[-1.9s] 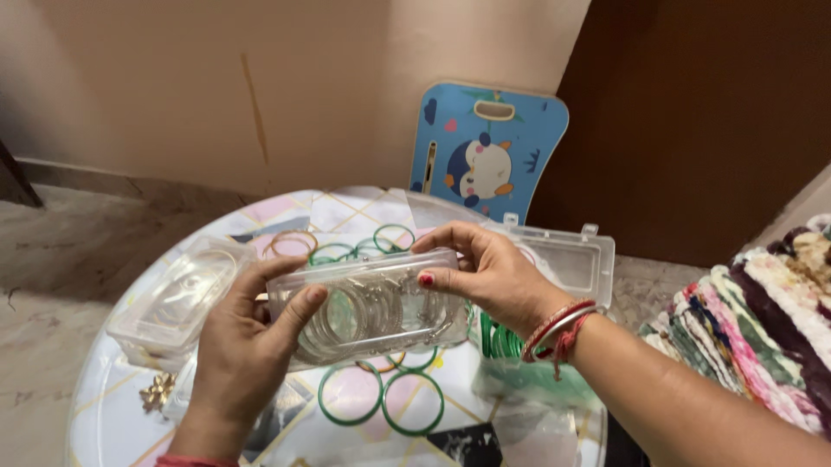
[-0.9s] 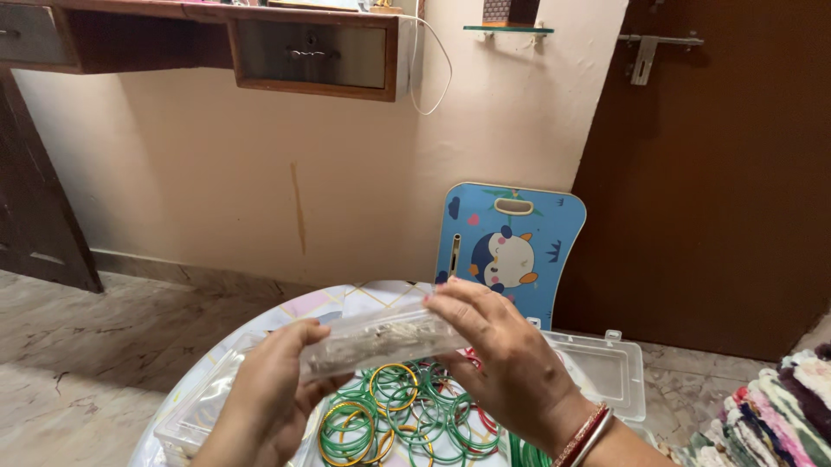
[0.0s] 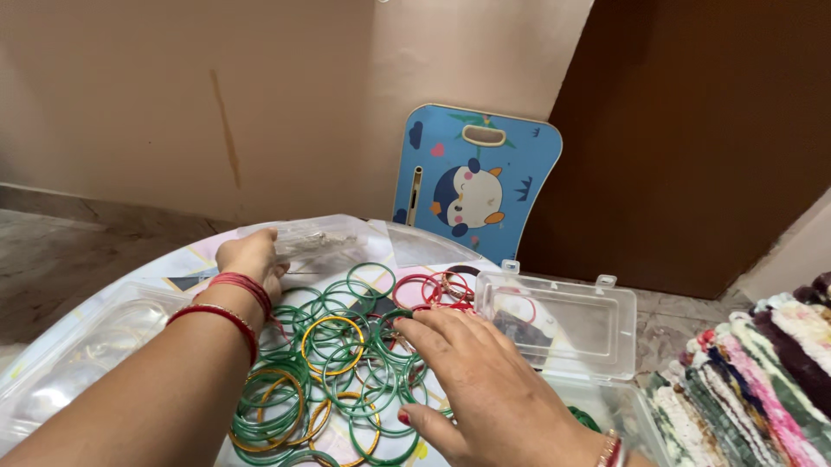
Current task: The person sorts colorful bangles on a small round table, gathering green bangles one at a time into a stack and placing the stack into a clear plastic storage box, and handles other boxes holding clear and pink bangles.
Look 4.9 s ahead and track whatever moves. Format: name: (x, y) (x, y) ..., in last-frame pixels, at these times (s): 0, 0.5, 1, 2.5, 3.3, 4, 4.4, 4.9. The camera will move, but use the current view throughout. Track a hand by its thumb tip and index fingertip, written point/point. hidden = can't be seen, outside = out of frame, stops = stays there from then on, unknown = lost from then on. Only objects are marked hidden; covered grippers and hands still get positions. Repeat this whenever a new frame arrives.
gathered stack of green bangles: outside outside outside outside outside outside (438, 427) (425, 415)
single green bangle: hidden hidden hidden outside (336, 450) (343, 372) (331, 355) (320, 337)
left hand: (274, 230)/(272, 239) (276, 268)/(278, 270) (260, 281)/(258, 268) outside (349, 456)/outside (344, 378)/(329, 367) (338, 363)/(331, 334) (337, 355)/(327, 312)
right hand: (409, 421)/(405, 326) (430, 417)/(422, 331) (490, 414)/(483, 332) (431, 442)/(435, 422) outside outside (432, 425)/(420, 393) (416, 352)/(415, 367)

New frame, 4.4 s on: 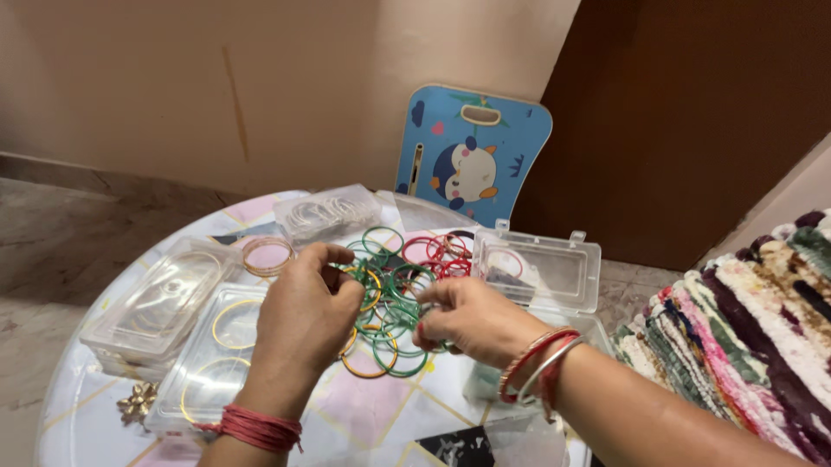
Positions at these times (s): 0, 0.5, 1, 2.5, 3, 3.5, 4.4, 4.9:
gathered stack of green bangles: (428, 331) (420, 318) (421, 301) (424, 314) (419, 319) (407, 325) (413, 303) (420, 307)
single green bangle: (351, 271) (344, 256) hidden hidden hidden hidden hidden hidden
small bunch of green bangles: hidden hidden (325, 338) (324, 320) (325, 316) (378, 308) hidden hidden
left hand: (353, 282)/(346, 263) (354, 273)/(344, 243) (332, 307)/(323, 310) (332, 335)/(316, 321) (328, 337)/(315, 334) (374, 309)/(362, 319) (404, 310)/(394, 319) (303, 355)/(304, 355)
right hand: (424, 332)/(414, 312) (413, 277)/(411, 288) (416, 277)/(408, 284) (419, 285)/(411, 296) (416, 288)/(407, 307) (409, 290)/(394, 315) (422, 265)/(402, 288) (415, 282)/(403, 293)

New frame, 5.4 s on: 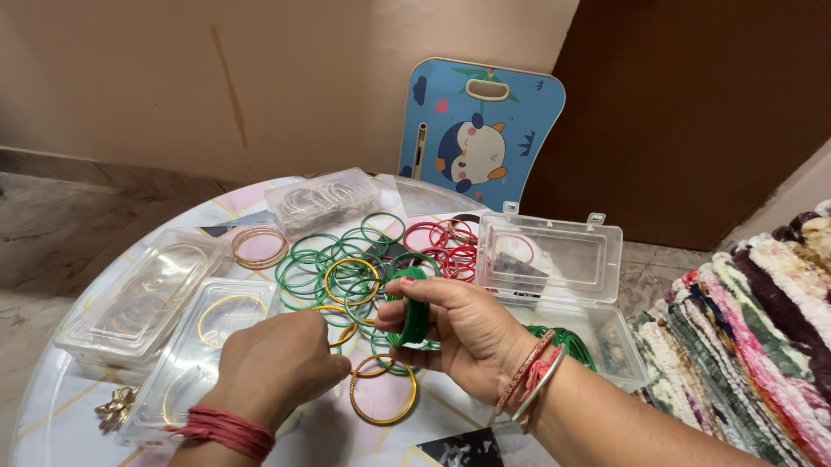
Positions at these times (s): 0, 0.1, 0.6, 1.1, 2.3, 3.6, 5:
gathered stack of green bangles: (410, 309) (411, 311) (400, 301) (442, 277) (440, 302) (441, 285) (451, 285)
left hand: (329, 369)/(306, 367) (336, 362)/(309, 365) (387, 295)/(368, 305) (415, 349)/(400, 343) (361, 299)/(351, 314) (387, 354)/(393, 347) (391, 308)/(384, 301)
right hand: (405, 281)/(395, 292) (409, 274)/(392, 294) (416, 260)/(381, 287) (447, 249)/(436, 259) (435, 275)/(423, 286) (432, 277)/(423, 271) (447, 254)/(436, 260)

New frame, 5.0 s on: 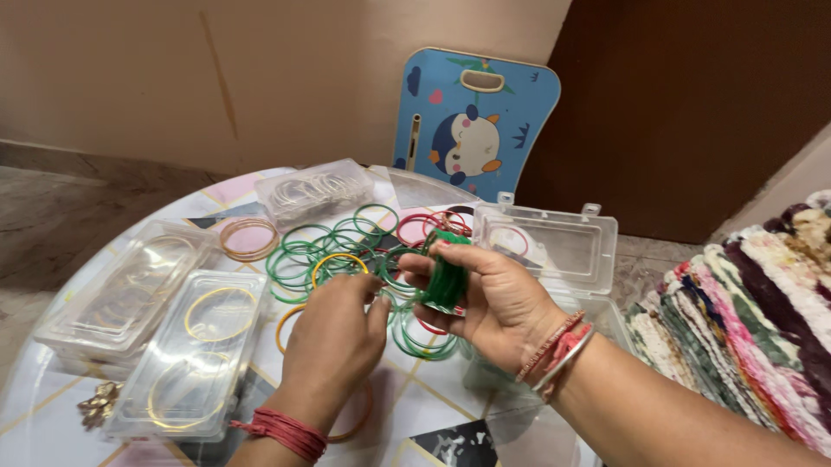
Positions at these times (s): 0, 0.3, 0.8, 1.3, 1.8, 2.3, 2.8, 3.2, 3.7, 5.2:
open clear plastic box with hinged lid: (552, 298) (552, 298) (552, 298) (552, 298) (552, 298) (552, 298) (545, 315) (504, 329) (497, 334) (497, 334)
gathered stack of green bangles: (447, 272) (445, 266) (439, 271) (433, 278) (428, 277) (506, 239) (606, 269) (562, 291) (587, 270) (560, 258)
large bunch of green bangles: hidden hidden hidden hidden hidden (585, 344) (585, 344) (585, 344) (536, 365) (507, 320)
left hand: (386, 297)/(378, 290) (413, 331)/(416, 316) (399, 352)/(397, 347) (373, 259)/(368, 264) (401, 284)/(395, 278) (415, 275)/(406, 278) (460, 318)/(442, 324) (411, 305)/(386, 300) (510, 343)/(483, 326) (447, 286)/(434, 282)
right hand: (442, 242)/(431, 247) (436, 248)/(425, 250) (442, 238)/(425, 247) (427, 254)/(412, 253) (442, 244)/(415, 261) (511, 204)/(495, 208) (610, 238)/(593, 244) (564, 261)/(553, 265) (593, 237)/(573, 246) (576, 223)/(564, 230)

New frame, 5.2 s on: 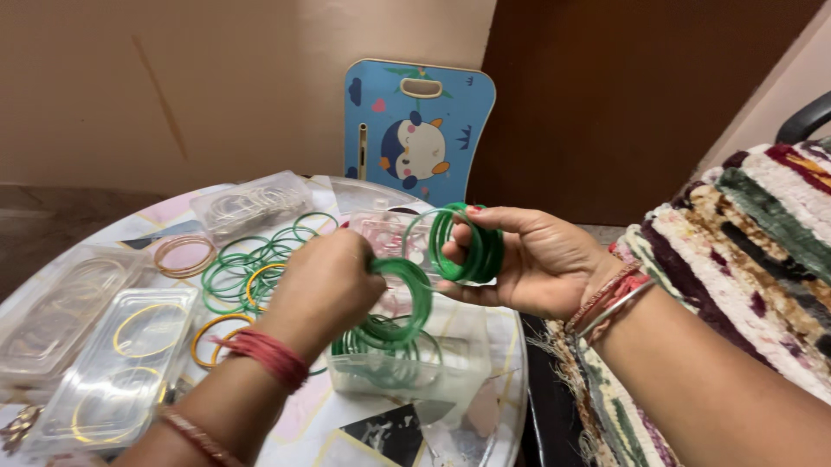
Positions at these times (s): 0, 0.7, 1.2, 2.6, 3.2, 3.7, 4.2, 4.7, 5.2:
gathered stack of green bangles: (464, 244) (454, 263) (454, 263) (460, 259) (454, 241) (437, 292) (423, 316) (420, 335) (420, 339)
large bunch of green bangles: (390, 302) (258, 359) (257, 373) (241, 378) stops
medium bunch of green bangles: (396, 358) (396, 358) (396, 358) (414, 356) (375, 299) (236, 285) (232, 312) (223, 331) (220, 325)
left hand: (370, 281)/(359, 278) (249, 342)/(240, 342) (246, 377)/(242, 337) (391, 316)/(388, 314) (351, 286)/(338, 268) (228, 283)/(195, 294) (212, 314)/(193, 328) (235, 295)/(226, 290) (345, 320)/(351, 310)
right hand: (475, 210)/(465, 217) (451, 244)/(442, 249) (448, 249)/(436, 255) (450, 239)/(445, 241) (458, 217)/(446, 217) (429, 278)/(425, 283) (412, 311)/(409, 316) (408, 329)/(403, 334) (405, 336)/(399, 332)

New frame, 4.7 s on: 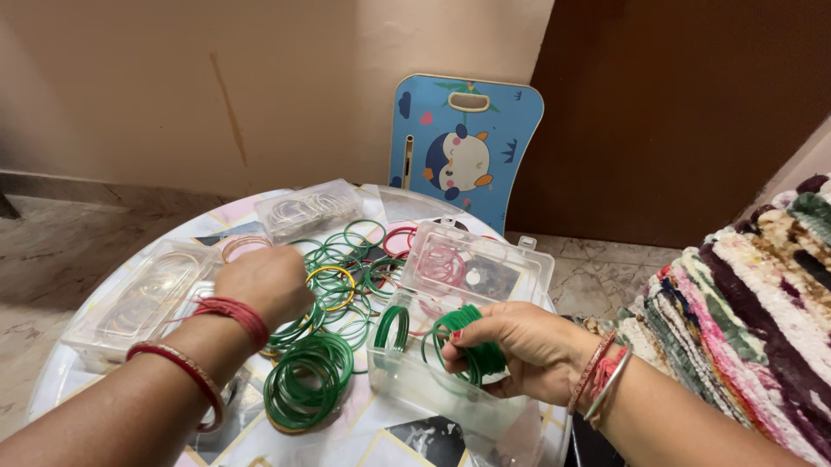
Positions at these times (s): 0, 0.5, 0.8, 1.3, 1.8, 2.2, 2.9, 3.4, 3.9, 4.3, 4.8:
open clear plastic box with hinged lid: (461, 333) (461, 333) (461, 333) (461, 333) (471, 339) (466, 336) (469, 326) (473, 287) stops
gathered stack of green bangles: (467, 345) (466, 348) (466, 348) (469, 349) (477, 303) (470, 282) (472, 259) (401, 319) (383, 298) (392, 281) (386, 295)
thin bunch of dark green bangles: (392, 332) (393, 324) (393, 320) (394, 312) (376, 297) (358, 282) (342, 291) (325, 254) (356, 286) hidden hidden
left hand: (293, 295)/(285, 289) (392, 325)/(397, 316) (394, 327)/(395, 327) (379, 287)/(368, 308) (364, 280)/(372, 296) (362, 271)/(361, 292) (351, 280)/(357, 296) (335, 264)/(326, 277) (370, 296)/(364, 303) (316, 295)/(310, 300) (304, 368)/(305, 351)
right hand: (456, 338)/(451, 342) (451, 344)/(445, 341) (450, 344)/(444, 343) (458, 343)/(457, 346) (481, 280)/(475, 293) (479, 260)/(463, 260) (475, 228)/(464, 233) (418, 256)/(370, 297) (411, 243)/(352, 273) (404, 248)/(372, 254) (391, 270)/(377, 271)

